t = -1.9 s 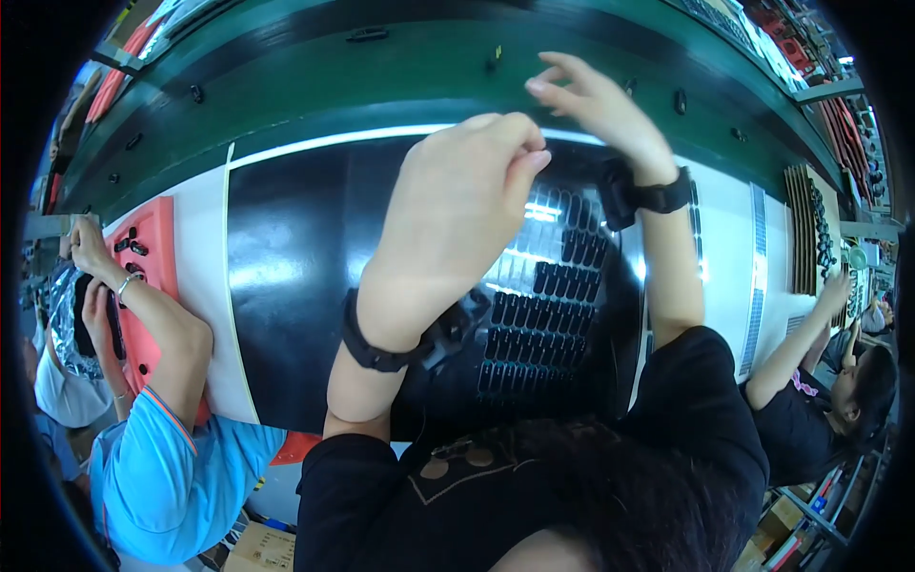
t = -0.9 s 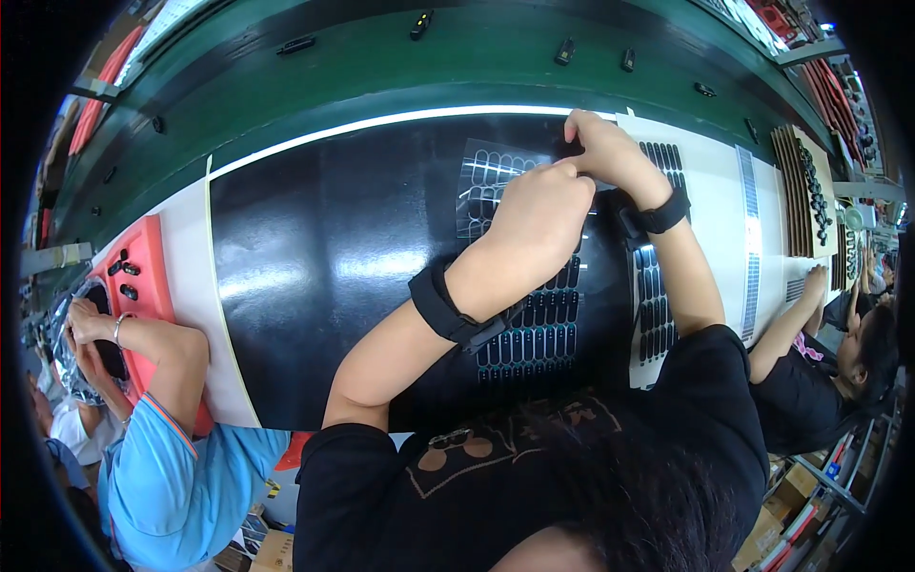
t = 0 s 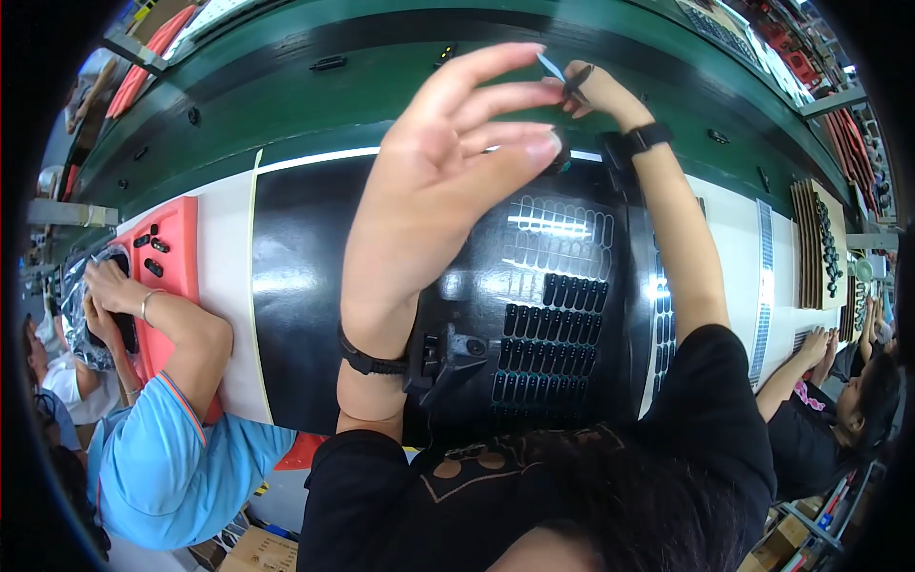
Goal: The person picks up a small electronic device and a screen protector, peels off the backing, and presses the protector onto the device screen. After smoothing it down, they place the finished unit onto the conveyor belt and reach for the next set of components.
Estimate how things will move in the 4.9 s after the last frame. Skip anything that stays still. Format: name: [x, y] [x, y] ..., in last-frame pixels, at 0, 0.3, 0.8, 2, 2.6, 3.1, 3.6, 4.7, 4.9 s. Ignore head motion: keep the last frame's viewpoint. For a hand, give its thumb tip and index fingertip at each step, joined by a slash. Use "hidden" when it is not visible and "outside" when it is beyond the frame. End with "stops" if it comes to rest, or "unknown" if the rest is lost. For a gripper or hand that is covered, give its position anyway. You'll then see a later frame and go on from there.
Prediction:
small black electronic device: [578, 80] [565, 75] [567, 129] [536, 121] [523, 128] [514, 80] [475, 74] stops
small black electronic device: [679, 124] [679, 124] [679, 124] [679, 124] [679, 124] [628, 101] [553, 77] [574, 150] [590, 142]
black oval screen protector: [550, 66] [504, 44] hidden hidden hidden hidden hidden hidden hidden
black oval screen protector: hidden [533, 174] [541, 188] hidden hidden hidden hidden [585, 158] [606, 150]
black oval screen protector: hidden [562, 93] [576, 148] [587, 163] [547, 144] hidden hidden hidden hidden
left hand: [548, 152]/[531, 56] [517, 120]/[475, 32] [513, 139]/[460, 46] [538, 151]/[520, 97] [517, 139]/[507, 136] [493, 122]/[478, 115] [489, 138]/[470, 98] [558, 136]/[531, 99] [552, 129]/[543, 118]
right hand: [544, 82]/[568, 94] [548, 100]/[553, 88] [568, 163]/[567, 112] [579, 180]/[592, 128] [576, 130]/[557, 108] [529, 76]/[560, 90] [540, 97]/[539, 66] [569, 178]/[574, 124] [582, 170]/[589, 114]

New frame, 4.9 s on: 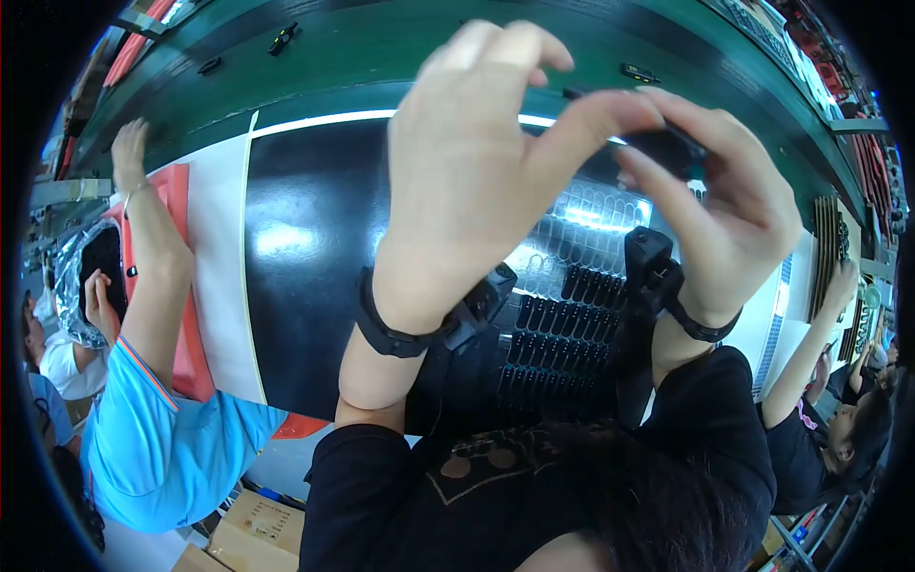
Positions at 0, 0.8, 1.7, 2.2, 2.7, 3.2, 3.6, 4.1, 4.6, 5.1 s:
small black electronic device: [646, 132] [269, 31] stops
small black electronic device: [639, 73] [639, 73] [591, 69] [571, 111] [574, 127] [574, 129] [589, 136] [591, 131] [632, 149] [656, 209]
black oval screen protector: hidden hidden hidden [579, 110] [580, 127] [578, 130] [590, 136] [616, 147] [638, 158] [661, 213]
left hand: [598, 108]/[587, 93] [539, 85]/[519, 78] [481, 94]/[426, 46] [521, 105]/[471, 64] [530, 113]/[492, 78] [523, 96]/[510, 73] [579, 119]/[578, 100] [596, 113]/[596, 105] [601, 143]/[596, 153] [614, 195]/[601, 200]
right hand: [628, 161]/[645, 96] [587, 39]/[587, 8] [557, 88]/[568, 55] [563, 135]/[555, 73] [564, 146]/[561, 86] [561, 153]/[557, 96] [571, 153]/[569, 96] [596, 168]/[595, 110] [618, 183]/[628, 117] [633, 234]/[649, 170]

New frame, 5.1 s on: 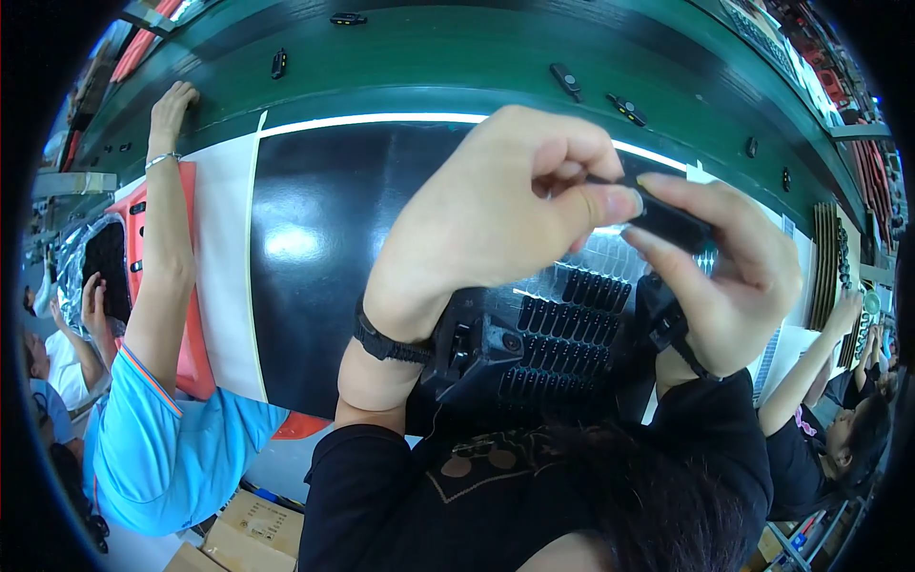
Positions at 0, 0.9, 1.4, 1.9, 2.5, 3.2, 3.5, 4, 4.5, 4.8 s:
small black electronic device: [662, 217] [619, 178] stops
small black electronic device: [566, 82] [566, 82] [566, 82] [577, 105] [587, 128] [602, 150] [612, 151] [571, 119] [608, 127] [571, 119]
black oval screen protector: [668, 222] [457, 134] [443, 111] [413, 66] [606, 139] [619, 159] [626, 159] [575, 122] [610, 131] [571, 125]
left hand: [623, 204]/[610, 208] [458, 131]/[470, 111] [453, 150]/[469, 136] [410, 72]/[415, 45] [564, 122]/[549, 99] [577, 128]/[556, 112] [592, 125]/[576, 117] [533, 109]/[538, 110] [552, 134]/[572, 111] [520, 119]/[541, 94]
right hand: [640, 241]/[657, 180] [571, 123]/[569, 103] [537, 107]/[541, 91] [452, 60]/[483, 50] [598, 153]/[605, 103] [606, 185]/[626, 124] [621, 187]/[642, 128] [583, 141]/[577, 92] [612, 147]/[612, 83] [583, 134]/[579, 78]

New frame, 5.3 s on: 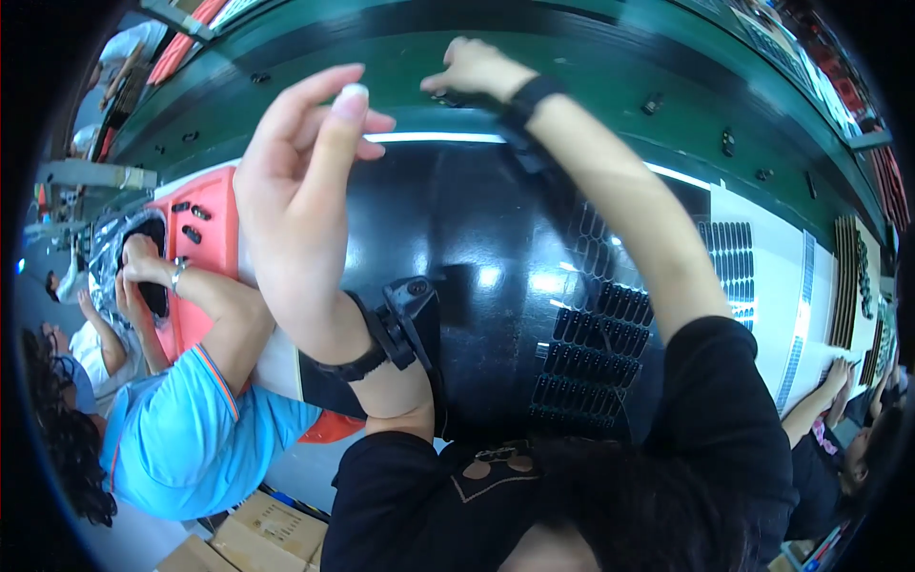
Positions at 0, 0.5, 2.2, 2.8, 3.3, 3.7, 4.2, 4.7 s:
small black electronic device: hidden hidden [644, 222] [628, 212] [609, 192] [579, 159] [531, 114] [473, 69]
small black electronic device: [652, 104] [652, 104] [652, 104] [652, 104] [652, 104] [652, 104] [423, 48] [481, 160]
black oval screen protector: hidden hidden [648, 224] [637, 215] [618, 193] hidden hidden hidden
black oval screen protector: hidden hidden [562, 81] [583, 105] [601, 126] [359, 37] [370, 28] [404, 44]
black oval screen protector: hidden hidden hidden hidden hidden hidden [418, 126] [497, 168]
left hand: [347, 99]/[353, 74] [534, 178]/[538, 148] [604, 201]/[558, 91] [579, 205]/[552, 109] [590, 185]/[570, 108] [415, 109]/[364, 45] [414, 144]/[337, 40] [469, 177]/[410, 46]
right hand: [430, 85]/[452, 59] [464, 53]/[466, 53] [625, 243]/[631, 183] [620, 231]/[622, 177] [609, 216]/[601, 158] [530, 56]/[549, 58] [426, 65]/[449, 66] [517, 180]/[499, 121]

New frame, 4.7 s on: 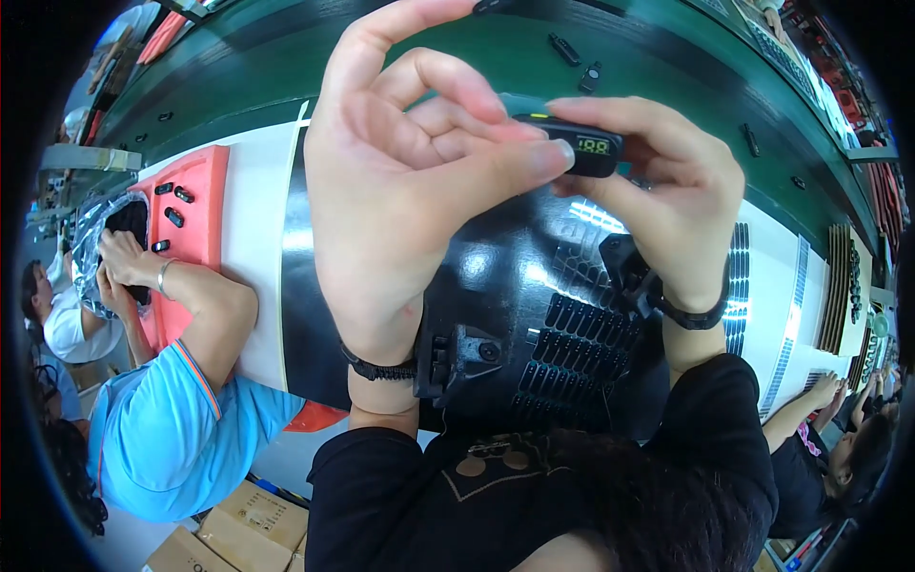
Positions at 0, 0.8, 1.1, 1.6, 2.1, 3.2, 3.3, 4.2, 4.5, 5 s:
small black electronic device: [572, 147] [565, 153] [581, 174] [510, 60] [473, 17] stops
small black electronic device: [590, 76] [590, 76] [590, 76] [590, 76] [485, 51] [607, 169] [611, 167] [553, 71] stops
small black electronic device: [753, 184] [753, 184] [753, 184] [753, 184] [753, 184] [753, 184] [753, 184] [753, 184] [489, 60] [698, 217]
black oval screen protector: [490, 6] [565, 38] [583, 48] [509, 79] [517, 117] [616, 178] [618, 177] hidden hidden hidden
black oval screen protector: [578, 157] [588, 159] [606, 178] hidden hidden hidden hidden hidden hidden hidden
left hand: [543, 163]/[492, 10] [539, 167]/[508, 66] [494, 133]/[463, 55] [490, 106]/[478, 66] [480, 124]/[467, 95] [556, 164]/[540, 142] [566, 163]/[543, 140] [498, 100]/[470, 85] [541, 172]/[526, 137] [639, 286]/[652, 266]
right hand: [570, 170]/[562, 107] [575, 181]/[574, 119] [583, 191]/[582, 128] [568, 46]/[554, 19] [496, 71]/[495, 54] [594, 199]/[607, 138] [595, 197]/[609, 137] [548, 57]/[546, 40] [473, 79]/[480, 52] [686, 218]/[678, 197]

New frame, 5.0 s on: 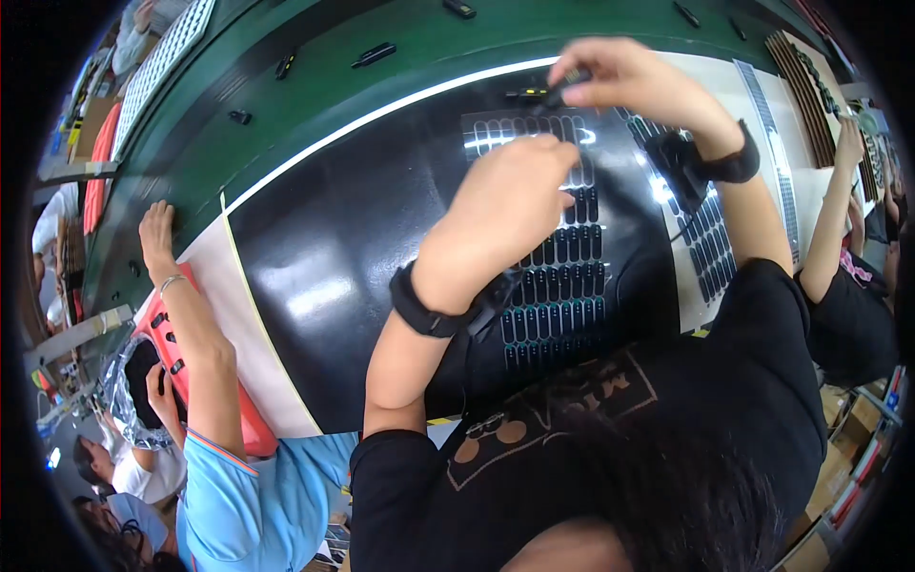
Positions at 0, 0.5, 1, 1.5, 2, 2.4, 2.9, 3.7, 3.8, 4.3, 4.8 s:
small black electronic device: [565, 87] [571, 144] [417, 43] [245, 119] [262, 121] [357, 94] [363, 47] hidden hidden hidden [291, 44]
small black electronic device: [457, 7] [457, 7] [457, 7] [457, 7] [457, 7] hidden hidden [288, 60] [321, 53] [369, 99] [381, 92]
black oval screen protector: hidden hidden [526, 122] [480, 99] [497, 102] [502, 87] hidden hidden hidden hidden hidden
black oval screen protector: hidden hidden [409, 5] [288, 27] [321, 20] [370, 4] [348, 38] [319, 95] [320, 71] [294, 57] [304, 54]
left hand: [563, 188]/[565, 161] [595, 201]/[594, 201] [471, 136]/[372, 27] [392, 112]/[301, 47] [424, 101]/[301, 46] [439, 84]/[366, 23] [346, 95]/[313, 62] [329, 124]/[285, 91] [335, 115]/[276, 78] [341, 129]/[253, 77] [345, 122]/[267, 72]
right hand: [569, 97]/[552, 82] [569, 150]/[560, 144] [494, 103]/[470, 55] [493, 133]/[458, 67] [498, 134]/[469, 69] [502, 112]/[485, 57] [423, 31]/[404, 34] [304, 65]/[304, 49] [347, 66]/[328, 37] [411, 123]/[387, 65] [430, 112]/[397, 58]

